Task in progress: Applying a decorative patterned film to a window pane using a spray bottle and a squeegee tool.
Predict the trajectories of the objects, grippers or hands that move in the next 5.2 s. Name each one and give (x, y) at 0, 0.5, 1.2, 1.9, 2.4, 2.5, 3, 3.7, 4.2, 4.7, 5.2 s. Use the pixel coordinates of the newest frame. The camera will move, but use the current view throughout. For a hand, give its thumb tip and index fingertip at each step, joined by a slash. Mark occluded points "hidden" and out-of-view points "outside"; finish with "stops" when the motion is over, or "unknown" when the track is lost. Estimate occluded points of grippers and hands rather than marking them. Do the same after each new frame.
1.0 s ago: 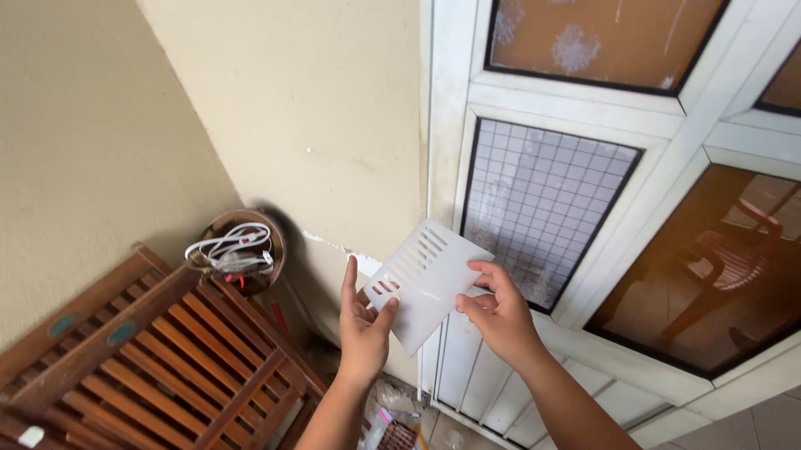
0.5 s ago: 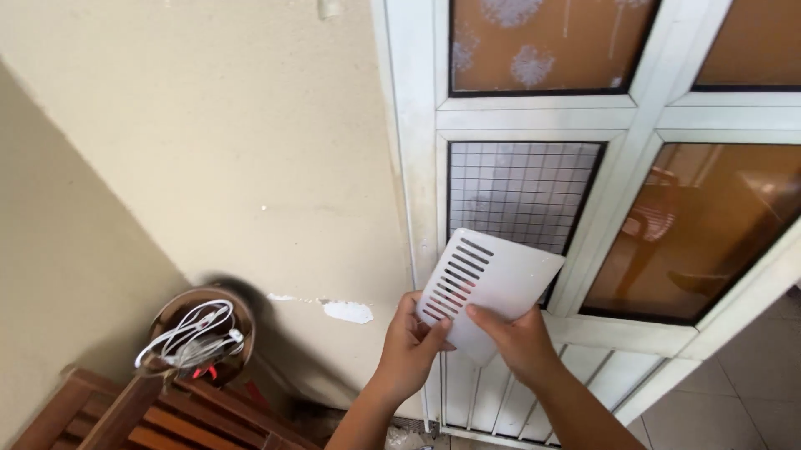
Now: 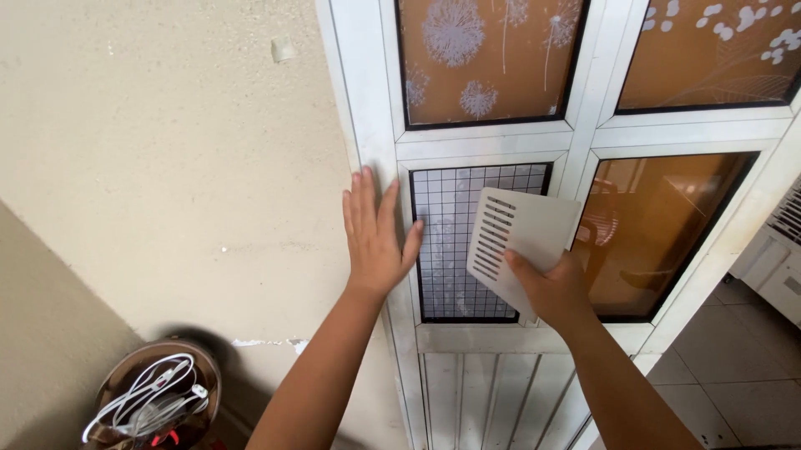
white slotted plastic squeegee: (521, 247) (462, 223) (450, 216) (461, 236) (505, 252) (503, 253) (499, 259) (478, 351) (484, 357) (481, 266) (486, 210)
left hand: (420, 218)/(397, 181) (415, 201)/(399, 157) (421, 206)/(401, 164) (419, 209)/(418, 171) (436, 217)/(423, 174) (436, 216)/(423, 173) (436, 217)/(424, 173) (441, 294)/(449, 256) (439, 302)/(441, 266) (411, 200)/(385, 163) (405, 185)/(391, 148)
right hand: (509, 252)/(518, 250) (456, 228)/(462, 234) (448, 227)/(456, 233) (467, 250)/(474, 245) (521, 259)/(523, 256) (520, 262)/(522, 259) (518, 265)/(519, 262) (499, 351)/(500, 351) (505, 364)/(505, 359) (497, 276)/(487, 257) (473, 219)/(449, 197)

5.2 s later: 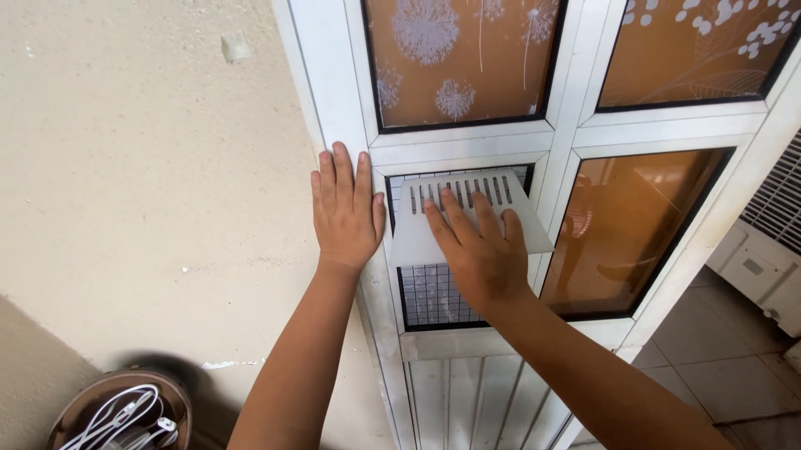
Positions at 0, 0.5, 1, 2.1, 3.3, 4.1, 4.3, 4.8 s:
white slotted plastic squeegee: (468, 217) (455, 221) (454, 228) (455, 292) (523, 236) (537, 239) (504, 225) (532, 224)
left hand: (381, 193)/(365, 153) (382, 197)/(366, 158) (382, 202)/(365, 162) (409, 216)/(366, 164) (418, 220)/(364, 163) (415, 220)/(363, 164) stops
right hand: (455, 226)/(429, 205) (444, 234)/(415, 207) (438, 232)/(414, 206) (447, 297)/(423, 274) (518, 233)/(521, 235) (531, 244)/(537, 245) (495, 224)/(505, 227) (524, 221)/(529, 219)

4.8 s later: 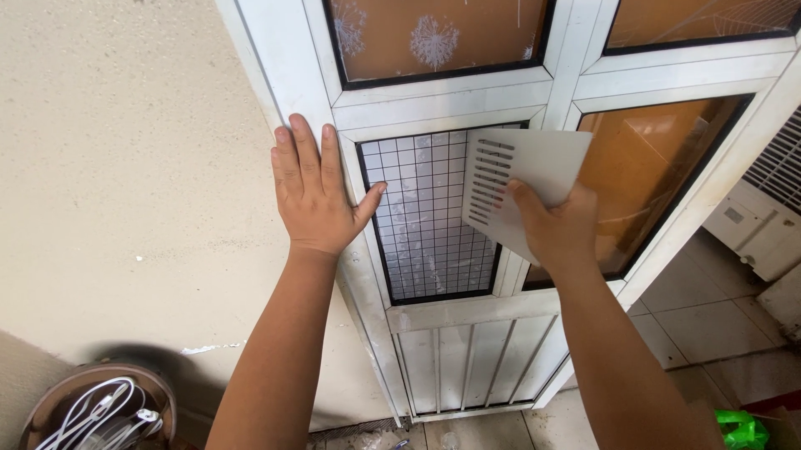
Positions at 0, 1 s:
white slotted plastic squeegee: (522, 188) (497, 223)
right hand: (513, 184)/(519, 181) (485, 225)/(494, 219)

